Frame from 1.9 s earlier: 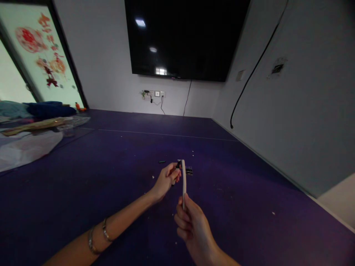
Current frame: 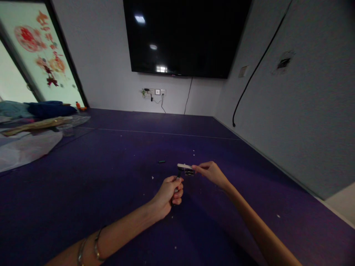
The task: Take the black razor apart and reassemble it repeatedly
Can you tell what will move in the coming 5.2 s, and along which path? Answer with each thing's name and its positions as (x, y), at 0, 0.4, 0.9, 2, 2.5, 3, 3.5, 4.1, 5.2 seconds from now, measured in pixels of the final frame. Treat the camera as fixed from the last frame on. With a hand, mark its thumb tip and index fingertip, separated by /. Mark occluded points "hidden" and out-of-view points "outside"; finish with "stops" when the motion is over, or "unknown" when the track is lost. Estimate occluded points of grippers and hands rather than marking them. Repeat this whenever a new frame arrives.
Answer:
black and grey razor handle: (177, 182) (179, 181) (177, 176) (178, 175) (178, 175) (176, 176) (176, 175) (174, 175) (166, 160)
white toothbrush: (192, 168) (196, 166) (199, 166) (204, 165) (203, 173) (192, 172) (189, 171) (189, 170) (195, 178)
left hand: (182, 180)/(182, 180) (184, 178)/(184, 179) (183, 174)/(185, 173) (182, 173)/(185, 173) (182, 172)/(183, 172) (178, 170)/(182, 168) (180, 170)/(181, 168) (180, 168)/(178, 167) (172, 157)/(171, 154)
right hand: (193, 166)/(195, 174) (196, 164)/(199, 173) (200, 164)/(203, 174) (202, 165)/(206, 176) (201, 168)/(206, 180) (188, 165)/(188, 176) (189, 166)/(190, 177) (189, 168)/(187, 172) (191, 167)/(190, 175)

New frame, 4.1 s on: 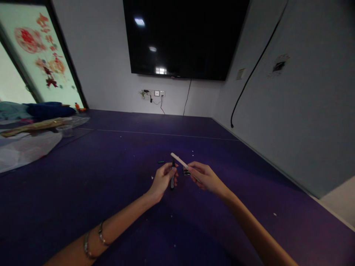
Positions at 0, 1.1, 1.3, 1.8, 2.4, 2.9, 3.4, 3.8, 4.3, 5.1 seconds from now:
black and grey razor handle: (173, 174) (166, 160) (167, 162) (171, 167) (172, 171) (174, 172) (173, 172) (173, 171) (180, 174) (180, 175)
white toothbrush: (187, 167) (194, 177) (182, 187) (178, 186) stops
black razor cartridge: hidden hidden hidden hidden (187, 169) (187, 170) (187, 160) (186, 160) (183, 161) (182, 161)
left hand: (179, 168)/(178, 166) (171, 157)/(171, 154) (172, 158)/(173, 156) (176, 163)/(177, 160) (177, 168)/(178, 167) (177, 169)/(179, 168) (178, 168)/(178, 168) (175, 167)/(179, 168) (184, 175)/(184, 174) (184, 176)/(184, 175)
right hand: (188, 168)/(186, 171) (190, 167)/(189, 175) (183, 177)/(185, 182) (180, 173)/(184, 177) (190, 171)/(187, 170) (190, 170)/(188, 171) (190, 162)/(186, 161) (190, 162)/(185, 159) (189, 162)/(186, 159) (188, 164)/(185, 161)

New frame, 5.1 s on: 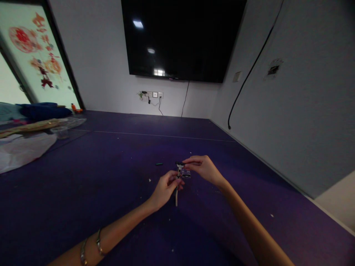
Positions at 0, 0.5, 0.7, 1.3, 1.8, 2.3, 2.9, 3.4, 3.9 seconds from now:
black and grey razor handle: (178, 177) (178, 177) (178, 177) (177, 179) (169, 170) (168, 170) (171, 176) (169, 181) (169, 187)
black razor cartridge: (180, 163) (180, 164) (179, 163) (179, 164) (166, 156) (166, 156) (173, 167) stops
left hand: (182, 179)/(182, 177) (182, 179)/(182, 177) (182, 179)/(182, 178) (183, 179)/(182, 178) (174, 168)/(172, 166) (174, 168)/(171, 167) (156, 153)/(161, 158) (156, 153)/(160, 159) (157, 160)/(159, 163)
right hand: (186, 167)/(182, 163) (185, 167)/(182, 165) (185, 166)/(183, 164) (185, 165)/(184, 163) (180, 169)/(181, 172) (170, 179)/(172, 181) (171, 177)/(173, 180) (170, 183)/(172, 185) (178, 174)/(181, 180)

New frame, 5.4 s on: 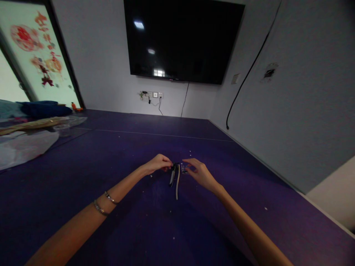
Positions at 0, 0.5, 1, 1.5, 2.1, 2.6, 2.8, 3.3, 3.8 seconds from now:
razor cartridge with teal strip: (171, 166) (179, 169) (187, 166) (187, 167) hidden hidden hidden hidden hidden
left hand: (173, 166)/(173, 167) (179, 169)/(177, 174) (180, 168)/(180, 164) (184, 173)/(186, 166) (184, 173)/(186, 165) (183, 173)/(184, 170) (184, 173)/(185, 170) (184, 173)/(185, 171) (181, 168)/(181, 164)
right hand: (188, 169)/(182, 161) (184, 170)/(180, 168) (191, 168)/(189, 168) (191, 168)/(189, 167) (190, 169)/(187, 168) (190, 168)/(187, 168) (190, 169)/(187, 169) (191, 169)/(187, 169) (194, 168)/(190, 166)

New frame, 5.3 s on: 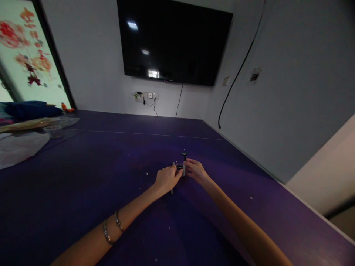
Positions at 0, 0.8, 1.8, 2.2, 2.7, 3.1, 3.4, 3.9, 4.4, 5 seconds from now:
black and grey razor handle: (184, 165) (229, 174) stops
white toothbrush: (172, 190) (174, 177) (190, 175) (230, 168) (237, 177) stops
black razor cartridge: (184, 154) (222, 166) stops
bunch of spare razor cartridges: (180, 167) (180, 167) (180, 167) (180, 167) (179, 166) (180, 166) (180, 166) (191, 167) (200, 173) (242, 172)
left hand: (181, 171)/(175, 172) (175, 178)/(170, 179) (192, 176)/(187, 175) (181, 171)/(180, 163) (179, 170)/(179, 160) (179, 170)/(180, 162) (179, 170)/(179, 161) (190, 172)/(192, 160) (201, 179)/(202, 164) (186, 172)/(185, 163)
right hand: (185, 162)/(185, 160) (226, 172)/(226, 173) (189, 166)/(190, 163) (227, 161)/(224, 160) (233, 171)/(231, 171) (232, 171)/(232, 174) (232, 171)/(230, 173) (216, 168)/(213, 157) (203, 182)/(199, 170) (246, 176)/(239, 167)

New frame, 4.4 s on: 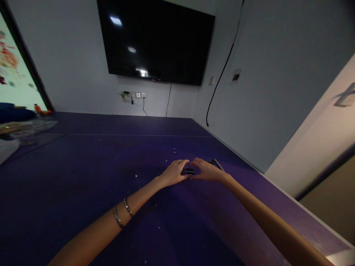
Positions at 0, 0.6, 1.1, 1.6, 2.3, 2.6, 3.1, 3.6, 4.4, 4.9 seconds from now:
bunch of spare razor cartridges: (189, 171) (228, 166) (229, 169) (228, 170) (228, 170) (228, 170) (228, 170) (228, 170) (228, 170) hidden
left hand: (190, 176)/(190, 162) (175, 172)/(175, 162) (175, 172)/(175, 164) (169, 169)/(169, 161) (143, 166)/(141, 161) stops
right hand: (192, 179)/(188, 168) (231, 170)/(225, 162) (231, 174)/(226, 165) (230, 168)/(226, 158) (182, 162)/(183, 156) (181, 166)/(182, 162) (183, 167)/(182, 162) (183, 166)/(182, 162) (190, 157)/(189, 152) (219, 169)/(218, 170)

